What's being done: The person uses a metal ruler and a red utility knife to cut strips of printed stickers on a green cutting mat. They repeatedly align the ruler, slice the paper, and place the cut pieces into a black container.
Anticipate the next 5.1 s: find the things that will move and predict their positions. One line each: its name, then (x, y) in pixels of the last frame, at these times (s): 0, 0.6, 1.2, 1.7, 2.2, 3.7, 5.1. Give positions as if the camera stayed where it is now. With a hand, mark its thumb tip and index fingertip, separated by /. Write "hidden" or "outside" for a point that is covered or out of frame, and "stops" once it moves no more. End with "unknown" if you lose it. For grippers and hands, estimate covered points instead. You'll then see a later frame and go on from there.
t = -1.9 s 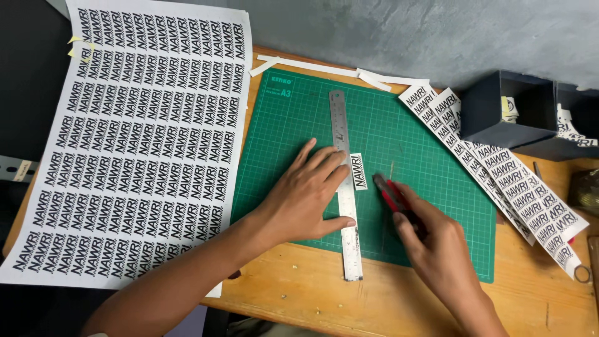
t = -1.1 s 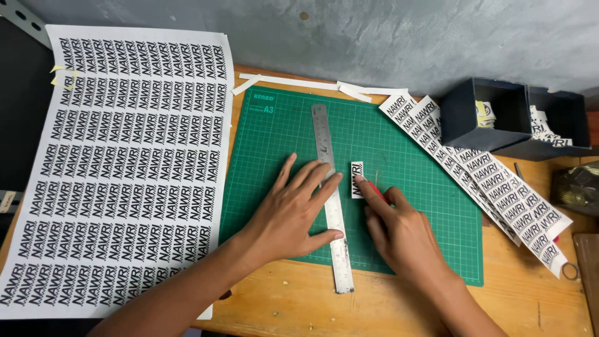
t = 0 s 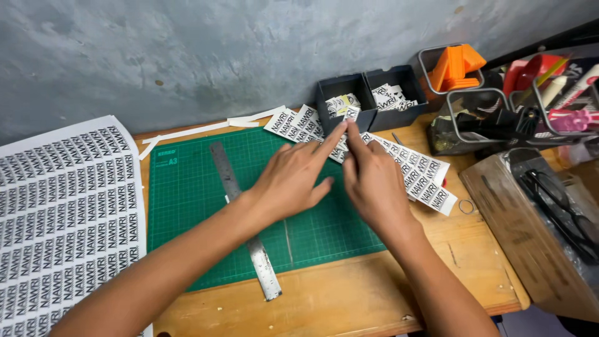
metal ruler: (243, 219) (243, 219) (241, 220) (234, 224) (230, 228) (221, 236) (208, 235)
red utility knife: (330, 165) (392, 132) (287, 194) (274, 206) (269, 204) (257, 216) (274, 211)
small NAWRI sticker: (351, 116) (380, 93) hidden hidden hidden hidden hidden
small NAWRI sticker: (226, 198) (226, 198) (226, 198) (226, 198) (226, 198) (226, 204) (245, 244)
left hand: (330, 182)/(343, 124) (367, 144)/(380, 97) (254, 217)/(256, 180) (246, 254)/(226, 207) (244, 246)/(223, 209) (241, 255)/(229, 206) (219, 241)/(229, 234)
right hand: (351, 156)/(347, 126) (391, 141)/(396, 111) (291, 208)/(284, 179) (278, 218)/(269, 191) (274, 217)/(264, 189) (263, 226)/(250, 198) (262, 237)/(258, 209)

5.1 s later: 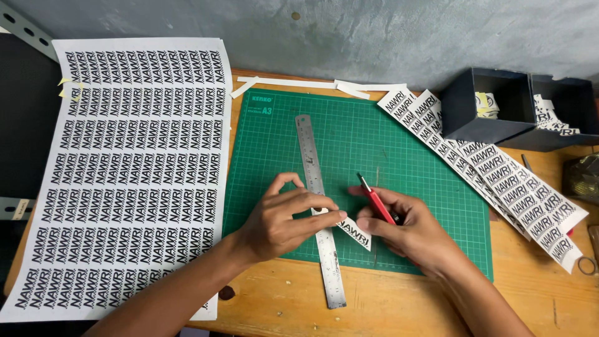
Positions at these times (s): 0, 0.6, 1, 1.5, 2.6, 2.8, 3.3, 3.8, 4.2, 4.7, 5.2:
metal ruler: (319, 210) (325, 208) (330, 205) (329, 205) (327, 204) (327, 204) (327, 204) (327, 204) (327, 204) (328, 204) (334, 207)
red utility knife: (377, 200) (386, 183) (365, 191) (369, 195) (369, 208) (370, 206) (373, 205) (391, 193) (383, 194) (368, 202) (370, 199)
small NAWRI sticker: (354, 231) (358, 194) (346, 201) (351, 201) (352, 215) (351, 212) (346, 208) (366, 194) (362, 194) (350, 203) (351, 201)
left hand: (331, 220)/(343, 217) (330, 228)/(319, 161) (340, 222)/(323, 161) (338, 232)/(321, 163) (334, 236)/(325, 167) (335, 236)/(326, 167) (337, 225)/(325, 222) (321, 208)/(317, 218) (323, 216)/(317, 199) (327, 227)/(328, 179) (334, 230)/(337, 185)
right hand: (358, 225)/(355, 191) (373, 198)/(382, 163) (361, 208)/(363, 173) (362, 213)/(370, 173) (359, 220)/(364, 181) (359, 219)/(365, 179) (352, 222)/(365, 174) (369, 204)/(383, 166) (369, 204)/(376, 170) (358, 215)/(362, 182) (361, 214)/(365, 177)

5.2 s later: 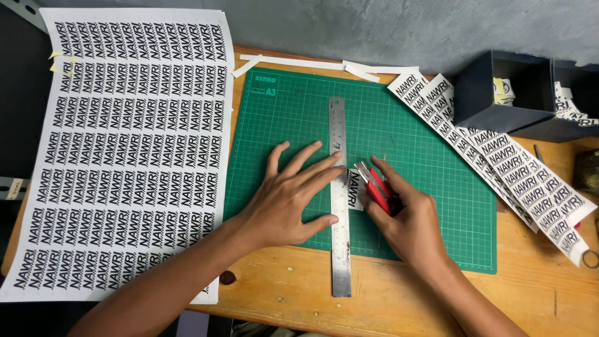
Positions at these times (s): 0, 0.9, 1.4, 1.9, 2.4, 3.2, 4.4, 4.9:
metal ruler: (339, 195) (339, 196) (339, 196) (339, 196) (341, 195) (345, 185) stops
red utility knife: (375, 187) (380, 202) (374, 203) (384, 192) (377, 182) (373, 164) (362, 166) (365, 165)
small NAWRI sticker: (356, 189) (352, 211) (341, 207) (353, 201) (358, 184) (358, 169) (355, 177) (355, 176)
left hand: (338, 218)/(343, 172) (341, 211)/(331, 210) (344, 212)/(323, 209) (337, 204)/(330, 208) (333, 207)/(335, 176) (347, 212)/(343, 157) (353, 213)/(348, 156) (356, 216)/(347, 158)
right hand: (366, 202)/(372, 165) (358, 211)/(359, 182) (355, 220)/(355, 207) (362, 203)/(365, 186) (364, 193)/(374, 165) (362, 177)/(368, 152) (360, 180)/(359, 147) (360, 180)/(359, 143)

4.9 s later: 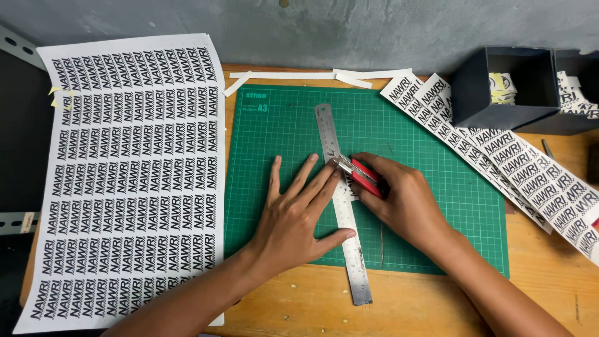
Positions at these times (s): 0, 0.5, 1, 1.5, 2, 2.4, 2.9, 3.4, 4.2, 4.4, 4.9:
red utility knife: (361, 176) (390, 174) (393, 182) (391, 183) (390, 182) (390, 183) (388, 183) (387, 183) (389, 184) (389, 182) (391, 174)
left hand: (354, 231)/(341, 173) (355, 233)/(344, 175) (355, 229)/(346, 170) (355, 230)/(343, 177) (355, 231)/(343, 182) (355, 231)/(343, 188) (355, 232)/(344, 195) (356, 237)/(346, 196) (358, 239)/(346, 187) stops
right hand: (357, 191)/(353, 154) (382, 198)/(386, 165) (380, 202)/(391, 166) (381, 200)/(392, 160) (380, 200)/(389, 160) (379, 199)/(388, 159) (379, 199)/(386, 160) (378, 200)/(385, 160) (379, 199)/(385, 160) (382, 198)/(382, 164) (393, 190)/(394, 154)

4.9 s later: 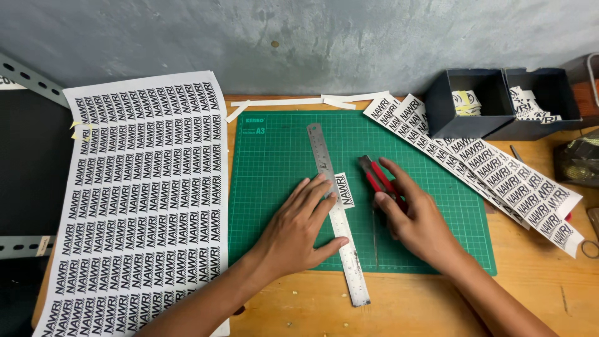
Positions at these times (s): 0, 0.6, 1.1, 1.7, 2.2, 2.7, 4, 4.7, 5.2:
red utility knife: (379, 182) (373, 174) (377, 175) (377, 175) (376, 175) (350, 192) (352, 218) (389, 210) (375, 206)
right hand: (381, 196)/(380, 164) (367, 190)/(374, 151) (370, 191)/(374, 153) (370, 191)/(374, 154) (370, 194)/(379, 156) (350, 211)/(348, 175) (360, 246)/(353, 201) (396, 233)/(379, 191) (388, 225)/(358, 184)

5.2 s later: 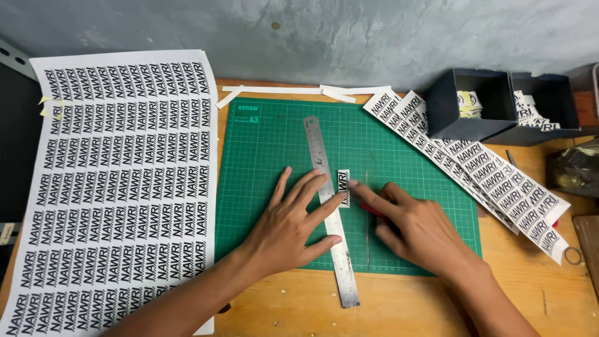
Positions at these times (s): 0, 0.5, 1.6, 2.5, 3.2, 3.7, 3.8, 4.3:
red utility knife: (370, 206) (372, 196) (374, 201) (509, 144) (552, 142) (538, 151) (533, 154) (453, 170)
small NAWRI sticker: (343, 188) (339, 186) (345, 184) (509, 101) (555, 108) hidden hidden hidden
left hand: (341, 236)/(343, 195) (338, 234)/(337, 196) (334, 244)/(347, 192) (492, 123)/(503, 123) (539, 111)/(553, 109) (510, 138)/(541, 112) (507, 139)/(538, 110) (433, 148)/(466, 103)
right hand: (381, 226)/(354, 183) (377, 223)/(345, 189) (378, 227)/(350, 194) (491, 167)/(497, 120) (532, 159)/(538, 118) (535, 164)/(541, 120) (533, 168)/(539, 126) (451, 188)/(459, 140)

